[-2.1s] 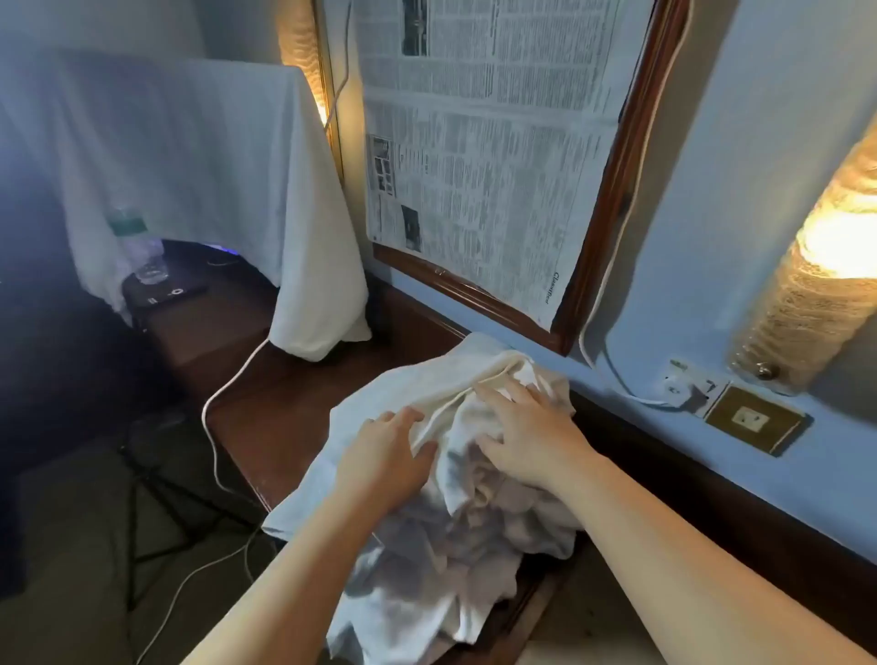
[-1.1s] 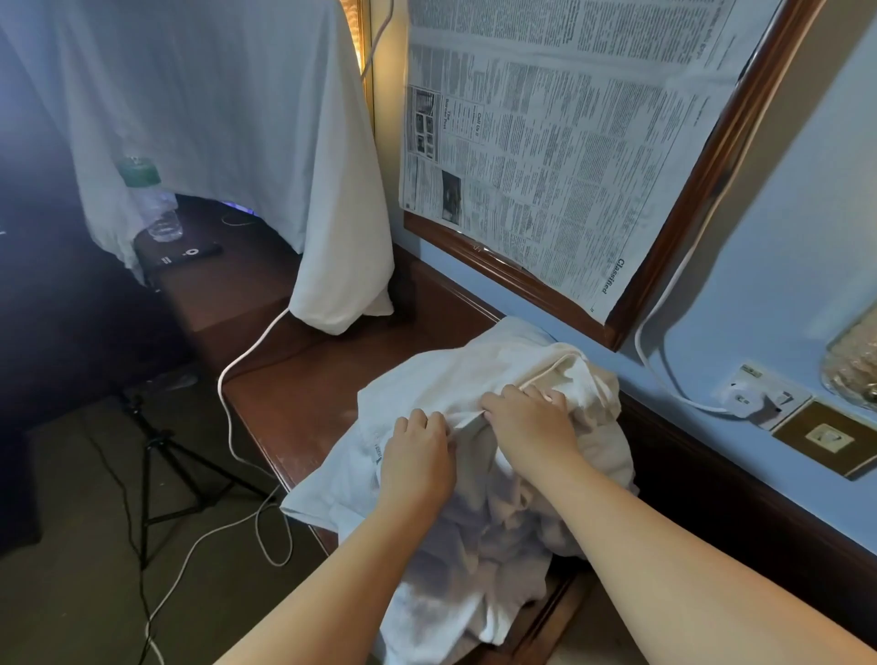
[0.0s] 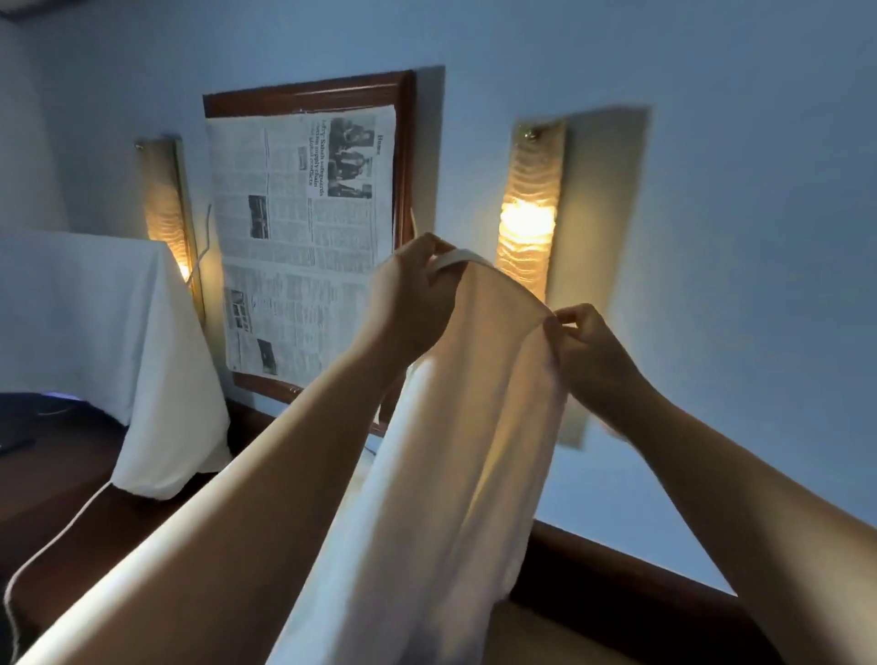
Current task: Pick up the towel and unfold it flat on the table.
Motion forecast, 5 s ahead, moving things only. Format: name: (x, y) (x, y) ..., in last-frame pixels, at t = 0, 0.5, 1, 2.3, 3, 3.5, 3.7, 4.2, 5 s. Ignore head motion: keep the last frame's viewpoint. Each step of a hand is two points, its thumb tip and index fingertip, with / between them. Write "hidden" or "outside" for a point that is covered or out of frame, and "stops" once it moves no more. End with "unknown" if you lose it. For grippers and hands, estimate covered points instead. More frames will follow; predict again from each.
white towel: (445, 480) (671, 546) outside outside outside outside outside outside outside
left hand: (461, 265)/(461, 269) (606, 196)/(594, 224) (677, 527)/(651, 518) (720, 582)/(734, 597) (821, 544)/(799, 557) (734, 546)/(734, 537) outside outside outside
right hand: (548, 310)/(546, 319) (684, 286)/(690, 327) (759, 274)/(781, 322) outside outside outside outside outside outside

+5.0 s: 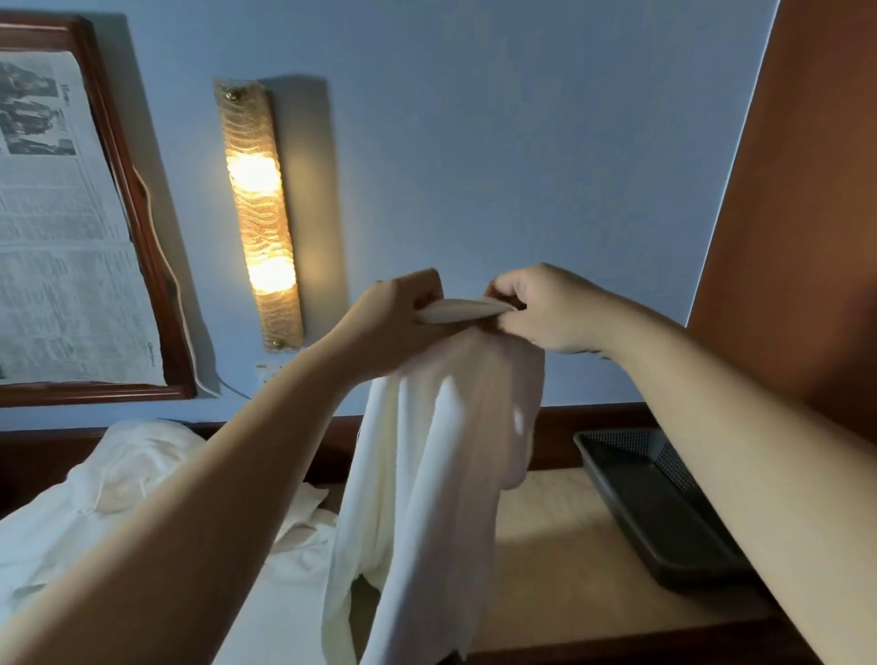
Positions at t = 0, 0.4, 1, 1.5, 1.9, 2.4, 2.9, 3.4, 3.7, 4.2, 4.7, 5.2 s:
white towel: (432, 500) (496, 473) (530, 460) (482, 481) (404, 455) (448, 482) (405, 491) (442, 492) (378, 502) (435, 486) (406, 511) (417, 508)
left hand: (464, 320)/(423, 315) (379, 444)/(357, 458) (467, 421)/(436, 442) (418, 315)/(397, 338) (436, 291)/(388, 305) (336, 350)/(332, 373) (418, 344)/(388, 330) (353, 325)/(345, 339) (438, 309)/(432, 303) (360, 324)/(346, 353) (337, 357)/(306, 374) (309, 348)/(260, 368)
right hand: (491, 320)/(488, 327) (574, 251)/(554, 253) (558, 251)/(549, 256) (558, 336)/(534, 317) (460, 266)/(461, 279) (493, 315)/(507, 315) (445, 315)/(436, 327) (497, 331)/(503, 338) (454, 363)/(419, 345) (469, 310)/(461, 330) (475, 328)/(485, 338) (495, 322)/(503, 330)

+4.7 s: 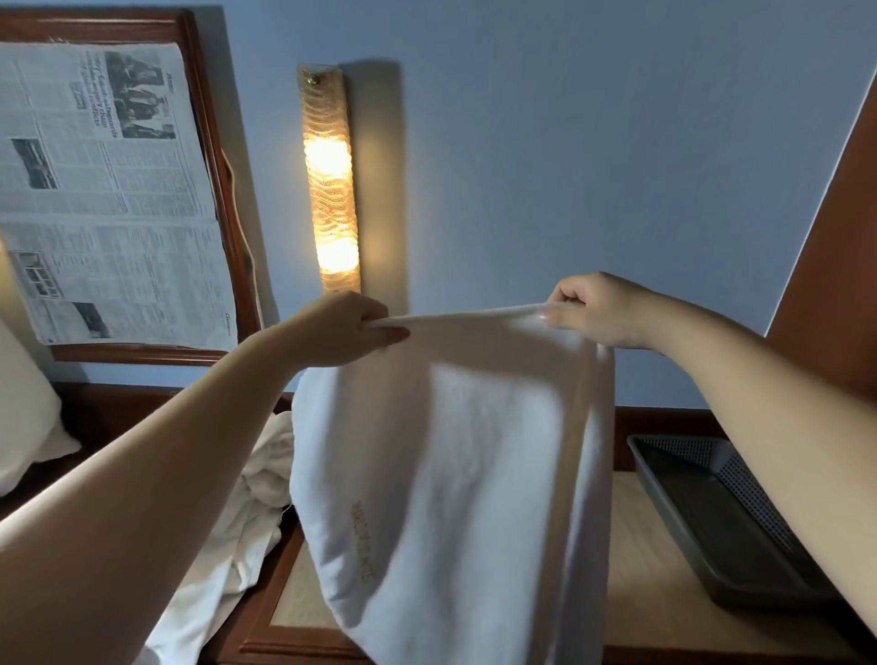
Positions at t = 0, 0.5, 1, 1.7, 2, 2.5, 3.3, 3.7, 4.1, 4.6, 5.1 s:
white towel: (463, 487) (473, 486) (468, 487) (493, 493) (514, 487) (535, 476) (490, 390) (472, 393) (474, 415) (470, 424) (467, 434)
left hand: (404, 332)/(373, 346) (377, 321)/(332, 337) (388, 316)/(368, 333) (541, 341)/(518, 369) (565, 385)/(551, 405) (540, 311)/(552, 320) (448, 188)/(453, 190) (402, 211)/(422, 214) (408, 242)/(402, 254) (400, 233)/(395, 247) (488, 251)/(478, 263)
right hand: (543, 311)/(553, 323) (564, 307)/(572, 316) (554, 304)/(558, 311) (551, 337)/(547, 348) (525, 290)/(536, 312) (535, 301)/(529, 280) (600, 212)/(595, 227) (627, 248)/(622, 256) (562, 282)/(592, 286) (599, 278)/(615, 291) (469, 263)/(466, 245)

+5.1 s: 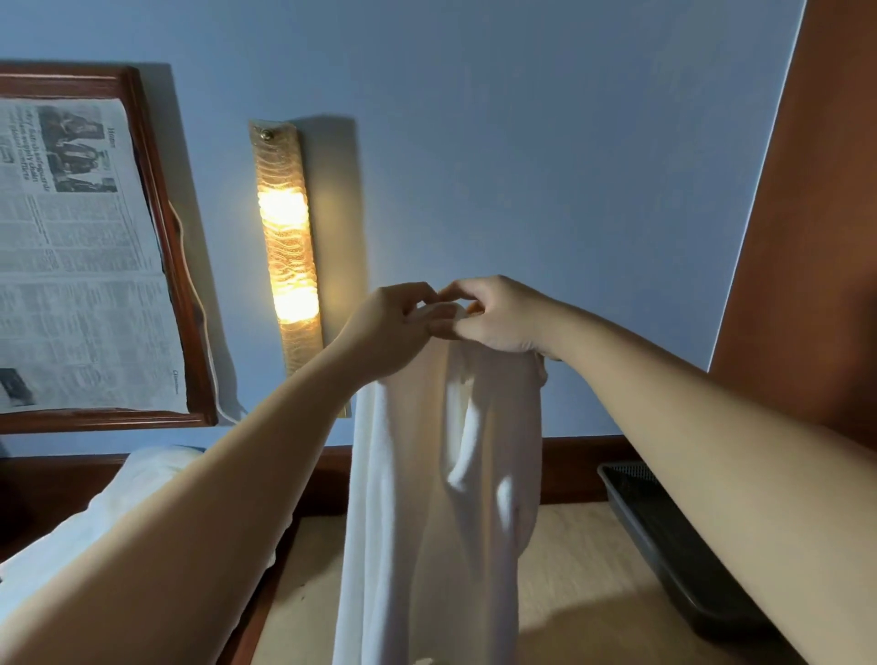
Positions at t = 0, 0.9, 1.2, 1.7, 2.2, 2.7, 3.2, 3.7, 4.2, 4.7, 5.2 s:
white towel: (441, 500) (470, 501) (480, 500) (457, 483) (464, 494) (467, 494) (454, 473) (445, 471) (463, 470) (457, 483) (454, 519)
left hand: (450, 308)/(441, 320) (418, 395)/(406, 407) (390, 401)/(387, 411) (459, 302)/(451, 298) (392, 397)/(373, 403) (446, 307)/(433, 311) (385, 357)/(371, 370) (437, 290)/(427, 295) (362, 330)/(356, 347) (396, 331)/(396, 334) (406, 341)/(400, 367)
right hand: (432, 322)/(429, 303) (510, 297)/(535, 302) (566, 294)/(587, 305) (454, 309)/(471, 312) (531, 306)/(552, 311) (457, 342)/(467, 319) (524, 297)/(532, 307) (432, 316)/(459, 314) (506, 325)/(532, 329) (479, 315)/(505, 328) (470, 378)/(471, 377)

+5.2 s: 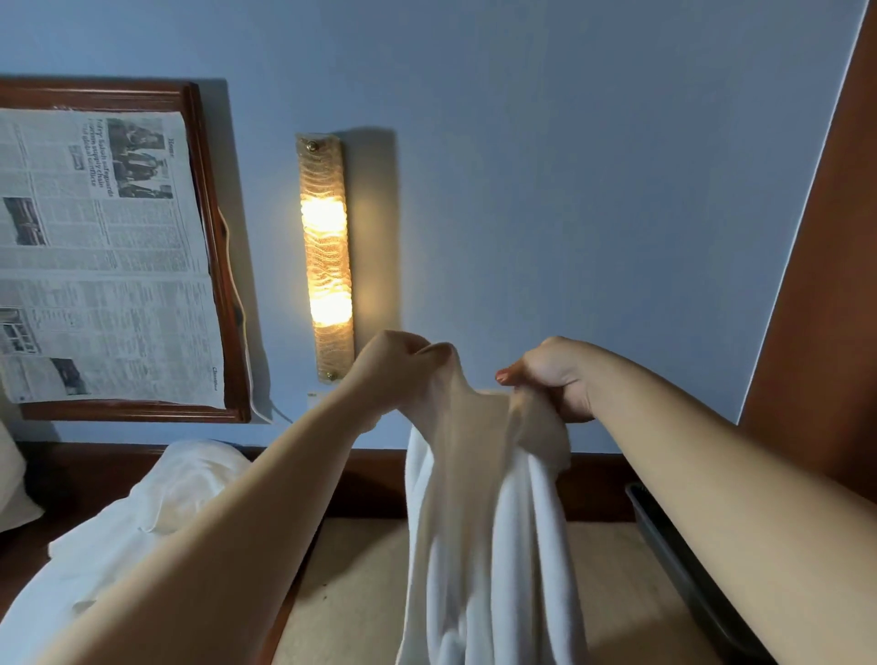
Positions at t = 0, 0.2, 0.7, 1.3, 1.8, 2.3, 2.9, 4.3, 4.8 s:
white towel: (486, 528) (460, 536) (478, 532) (466, 509) (465, 509) (458, 507) (470, 484) (490, 495) (470, 503)
left hand: (444, 348)/(438, 374) (468, 348)/(467, 372) (478, 372)/(477, 366) (454, 359)/(449, 348) (452, 365)/(470, 366) (462, 355)/(462, 355) (472, 324)/(463, 304) (489, 322)/(498, 317) (472, 328)/(488, 329)
right hand: (505, 388)/(506, 387) (506, 393)/(488, 381) (502, 380)/(496, 367) (462, 377)/(470, 376) (468, 363)/(485, 389) (461, 358)/(468, 351) (478, 313)/(480, 323) (503, 350)/(507, 346) (481, 389)/(490, 372)

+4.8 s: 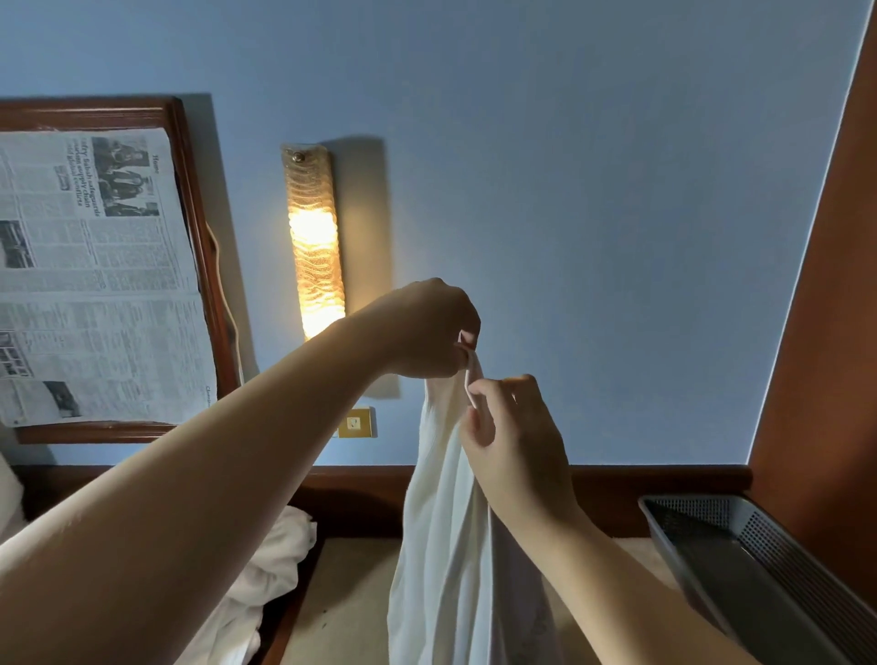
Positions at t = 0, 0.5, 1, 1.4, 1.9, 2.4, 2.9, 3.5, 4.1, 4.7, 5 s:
white towel: (459, 542) (455, 559) (475, 505) (470, 502) (460, 525) (464, 529) (456, 547) (442, 544) (424, 537) (439, 536) (457, 540)
left hand: (459, 346)/(477, 346) (455, 353)/(468, 348) (422, 299)/(426, 305) (404, 283)/(422, 287) (370, 311)/(379, 308) (333, 391)/(346, 379) (371, 405)/(362, 397) (396, 389)/(384, 389) (337, 343)/(329, 353) (337, 349)/(331, 353) (322, 358)/(312, 362)
right hand: (471, 413)/(480, 393) (460, 420)/(473, 425) (517, 367)/(541, 382) (522, 380)/(546, 402) (561, 443)/(568, 450) (569, 410)/(558, 422) (545, 398)/(548, 419) (535, 406)/(531, 419) (550, 422)/(561, 440) (575, 444)/(619, 452) (625, 438)/(630, 445)

